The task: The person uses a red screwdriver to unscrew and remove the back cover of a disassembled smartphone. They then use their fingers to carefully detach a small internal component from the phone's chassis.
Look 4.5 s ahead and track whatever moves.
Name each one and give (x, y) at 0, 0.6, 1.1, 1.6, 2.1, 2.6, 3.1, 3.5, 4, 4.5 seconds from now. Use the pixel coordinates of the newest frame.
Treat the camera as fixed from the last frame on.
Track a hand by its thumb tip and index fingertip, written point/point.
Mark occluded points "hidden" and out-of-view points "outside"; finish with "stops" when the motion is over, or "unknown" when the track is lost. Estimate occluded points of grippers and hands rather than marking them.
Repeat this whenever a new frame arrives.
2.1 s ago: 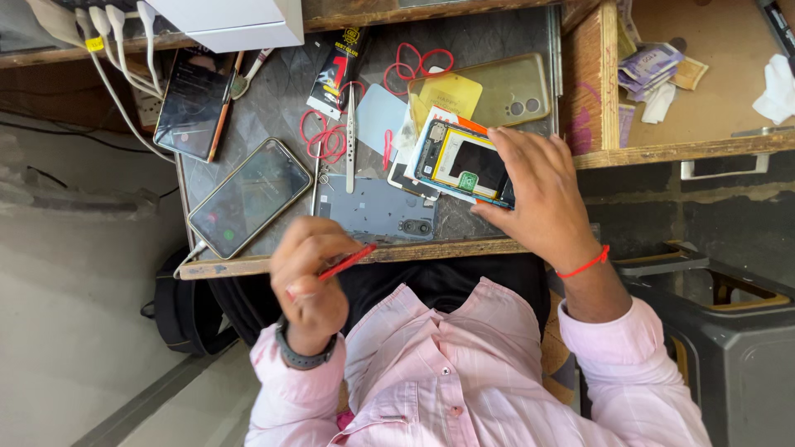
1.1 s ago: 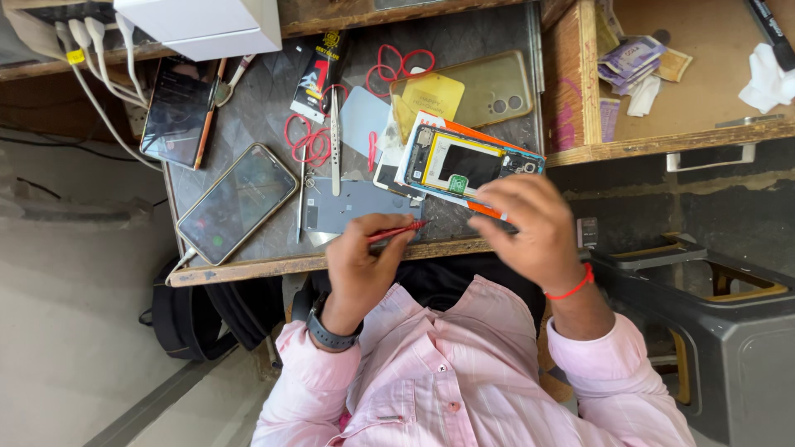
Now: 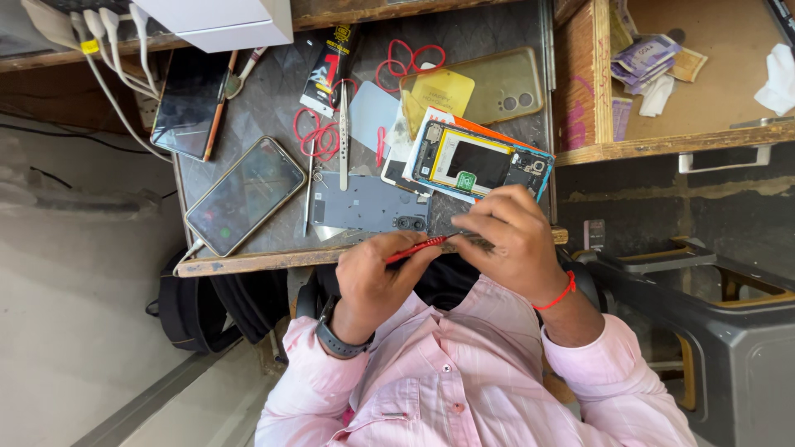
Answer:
red screwdriver: (411, 251) (404, 178) hidden hidden hidden hidden hidden hidden hidden (411, 161)
left hand: (440, 248)/(409, 242) (420, 176)/(404, 171) (428, 178)/(439, 138) (434, 179)/(436, 134) (427, 178)/(428, 131) (415, 179)/(445, 134) (422, 179)/(430, 147) (426, 171)/(423, 146) (424, 175)/(419, 151) (426, 163)/(414, 143)
right hand: (455, 239)/(456, 219) (464, 202)/(443, 175) (463, 197)/(434, 168) (457, 194)/(433, 164) (461, 195)/(432, 167) (465, 200)/(439, 174) (459, 194)/(432, 164) (465, 199)/(439, 173) stops

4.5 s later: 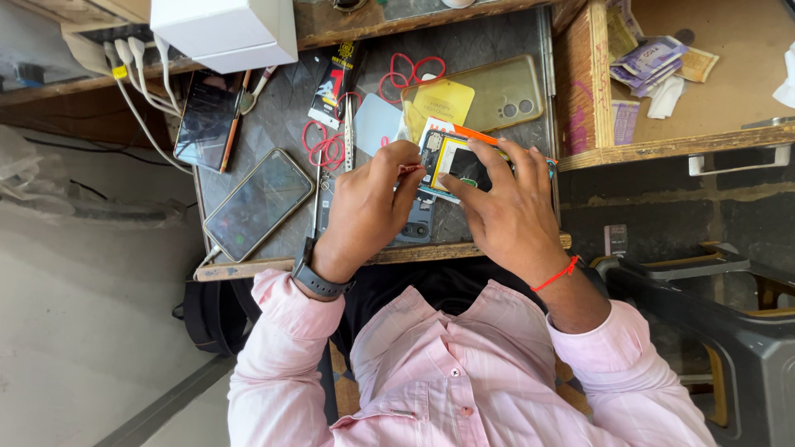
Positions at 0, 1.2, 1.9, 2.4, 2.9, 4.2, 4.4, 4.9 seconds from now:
red screwdriver: (407, 169) (410, 157) (422, 159) (422, 162) (422, 165) (431, 152) hidden hidden
left hand: (423, 170)/(410, 151) (425, 159)/(408, 142) (428, 166)/(418, 154) (427, 169)/(419, 159) (424, 171)/(415, 167) (442, 165)/(428, 141) (436, 158)/(459, 118) (448, 165)/(455, 116)

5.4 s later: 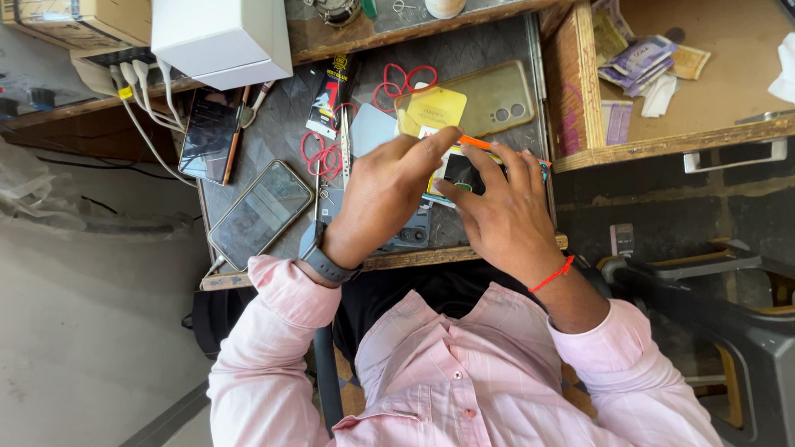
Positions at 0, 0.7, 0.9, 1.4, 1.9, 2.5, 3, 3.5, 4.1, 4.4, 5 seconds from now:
red screwdriver: hidden hidden (392, 153) (300, 240) (308, 229) (365, 250) (382, 273) (389, 271) (393, 262) (395, 241) (445, 221)
left hand: (428, 165)/(458, 123) (440, 164)/(457, 126) (412, 158)/(403, 106) (314, 238)/(282, 210) (322, 226)/(283, 200) (376, 252)/(339, 220) (396, 272)/(363, 250) (399, 268)/(374, 254) (407, 258)/(377, 247) (406, 242)/(378, 219) (463, 223)/(450, 208)
right hand: (462, 210)/(434, 184) (458, 208)/(434, 183) (459, 211)/(436, 189) (453, 218)/(426, 195) (452, 222)/(436, 192) (427, 256)/(431, 243) (435, 256)/(442, 247) (440, 252)/(446, 242) (445, 251)/(450, 242) (450, 249)/(459, 239) (510, 218)/(533, 155)

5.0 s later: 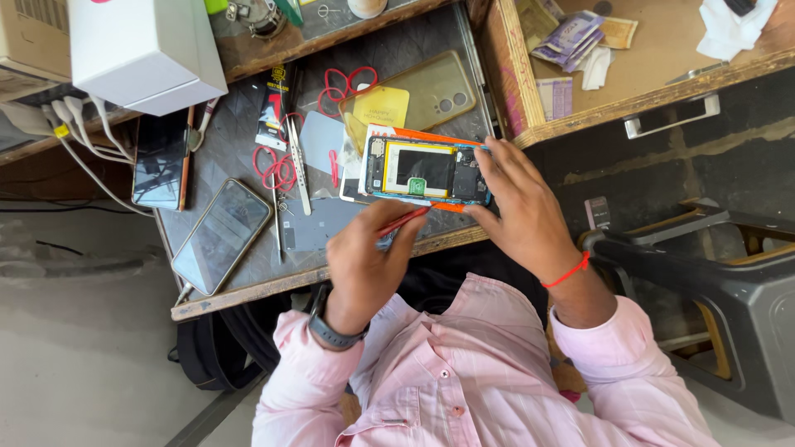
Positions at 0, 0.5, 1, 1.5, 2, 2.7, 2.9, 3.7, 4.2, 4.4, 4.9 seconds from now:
red screwdriver: (400, 222) (436, 185) hidden hidden hidden hidden hidden (239, 267) (234, 271) (243, 271) (244, 273)
opened smartphone chassis with blue frame: (427, 171) (424, 171) (427, 171) (416, 181) (394, 177) (422, 176) (426, 170) (424, 179) (424, 178) (422, 181) (414, 170)
left hand: (419, 221)/(402, 209) (450, 190)/(438, 170) (455, 183)/(485, 137) (455, 203)/(483, 141) (431, 212)/(455, 172) (449, 191)/(485, 125) (456, 190)/(492, 126) (253, 257)/(204, 244) (249, 258)/(202, 247) (258, 262)/(211, 250) (262, 265)/(210, 257)
right hand: (469, 210)/(479, 146) (465, 211)/(476, 155) (467, 212)/(478, 163) (453, 224)/(459, 179) (432, 229)/(437, 184) (460, 214)/(462, 184) (464, 212)/(470, 182) (456, 224)/(452, 190) (457, 223)/(454, 189) (455, 224)/(451, 189) (299, 232)/(297, 227)

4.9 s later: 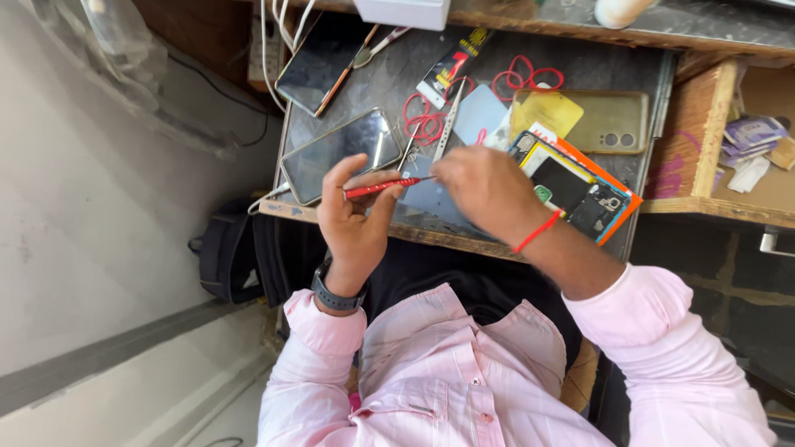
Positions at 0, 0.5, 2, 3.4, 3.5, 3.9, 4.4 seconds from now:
red screwdriver: (381, 187) (401, 180) (468, 200) (504, 226) (502, 220) (542, 203) (605, 192)
opened smartphone chassis with blue frame: (566, 189) (566, 189) (566, 189) (566, 189) (566, 189) (555, 169) (553, 171)
left hand: (398, 189)/(363, 157) (411, 182)/(397, 156) (476, 213)/(467, 177) (517, 234)/(500, 206) (518, 229)/(499, 200) (552, 214)/(548, 186) (609, 202)/(617, 175)
right hand: (441, 177)/(439, 173) (456, 115)/(446, 91) (530, 226)/(529, 214) (541, 232)/(550, 225) (542, 233)/(552, 223) (588, 226)/(634, 177) (584, 229)/(646, 166)

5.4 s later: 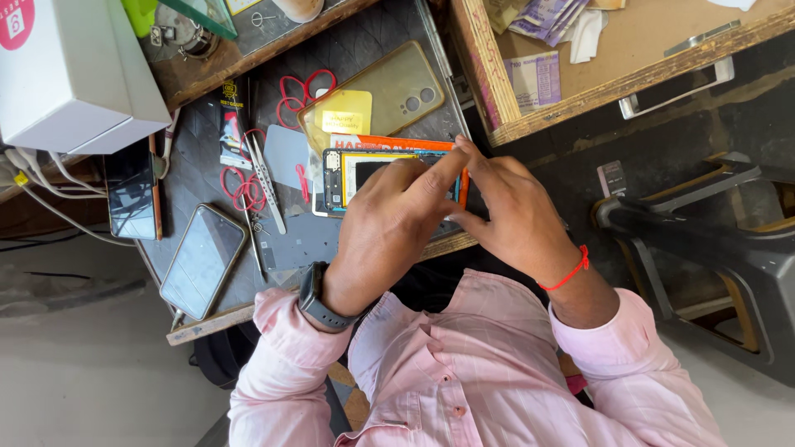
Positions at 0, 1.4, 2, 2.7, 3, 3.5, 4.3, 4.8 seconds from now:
opened smartphone chassis with blue frame: (391, 184) (393, 181) (390, 180) (399, 178) (376, 188) stops
left hand: (434, 204)/(462, 156) (446, 227)/(484, 180) (452, 217)/(502, 198) (428, 245)/(418, 199) (217, 280)/(185, 267) (215, 246)/(196, 234) (254, 223)/(205, 201) (244, 208)/(203, 194)
right hand: (457, 220)/(461, 140) (462, 210)/(462, 140) (459, 208)/(452, 142) (454, 226)/(454, 143) (408, 238)/(391, 194) (298, 312)/(283, 270) (308, 307)/(298, 268) (310, 305)/(299, 270)

